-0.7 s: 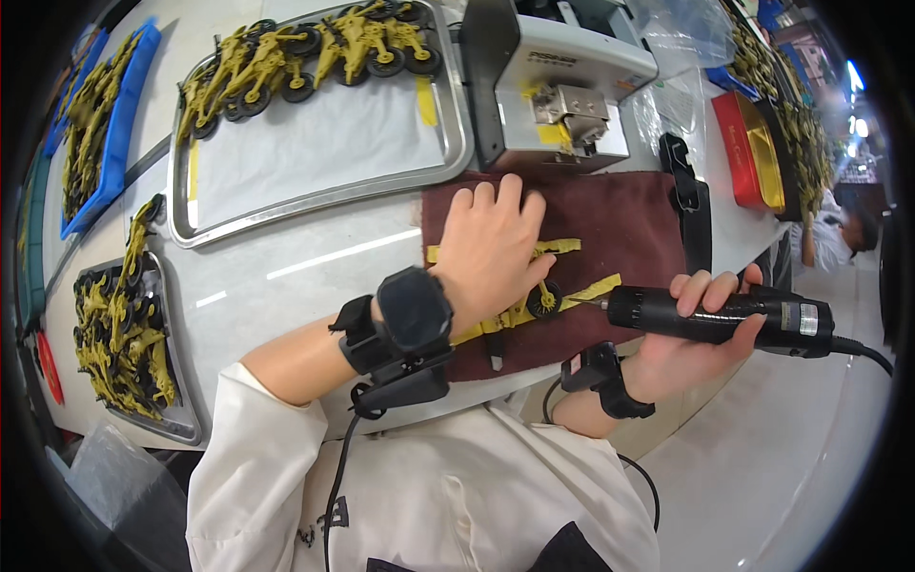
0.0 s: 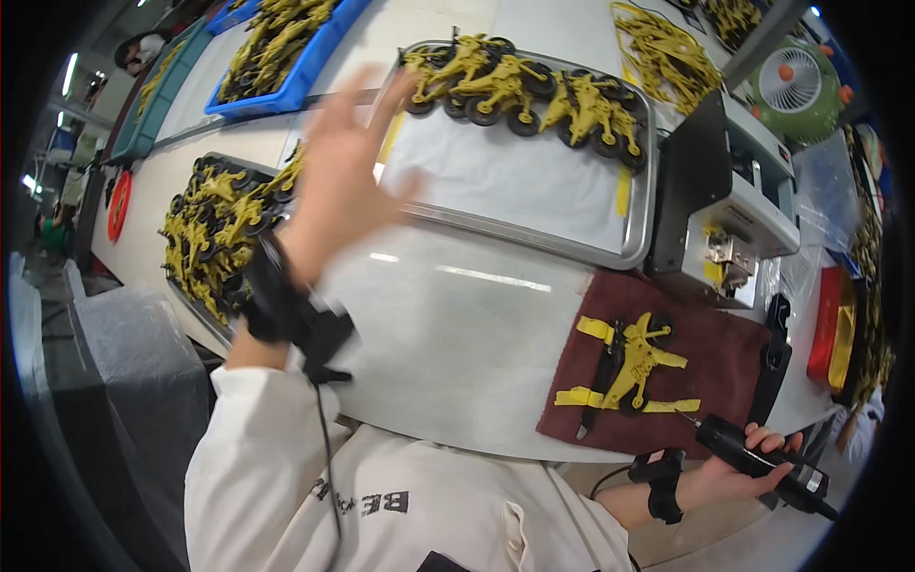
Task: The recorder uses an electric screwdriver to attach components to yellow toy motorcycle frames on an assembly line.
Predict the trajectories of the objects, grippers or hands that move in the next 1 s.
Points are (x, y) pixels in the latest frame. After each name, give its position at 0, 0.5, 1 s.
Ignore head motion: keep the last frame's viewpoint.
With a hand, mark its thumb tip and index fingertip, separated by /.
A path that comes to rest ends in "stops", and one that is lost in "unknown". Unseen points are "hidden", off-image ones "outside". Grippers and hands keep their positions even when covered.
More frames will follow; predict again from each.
black electric screwdriver: (761, 462) (764, 441) hidden
yellow toy motorcycle frame with black wheels: (289, 174) (215, 150) (234, 187)
left hand: (418, 171)/(413, 78) (231, 158)/(205, 140) (250, 207)/(242, 176)
right hand: (790, 465)/(798, 427) (793, 432)/(800, 402) unknown

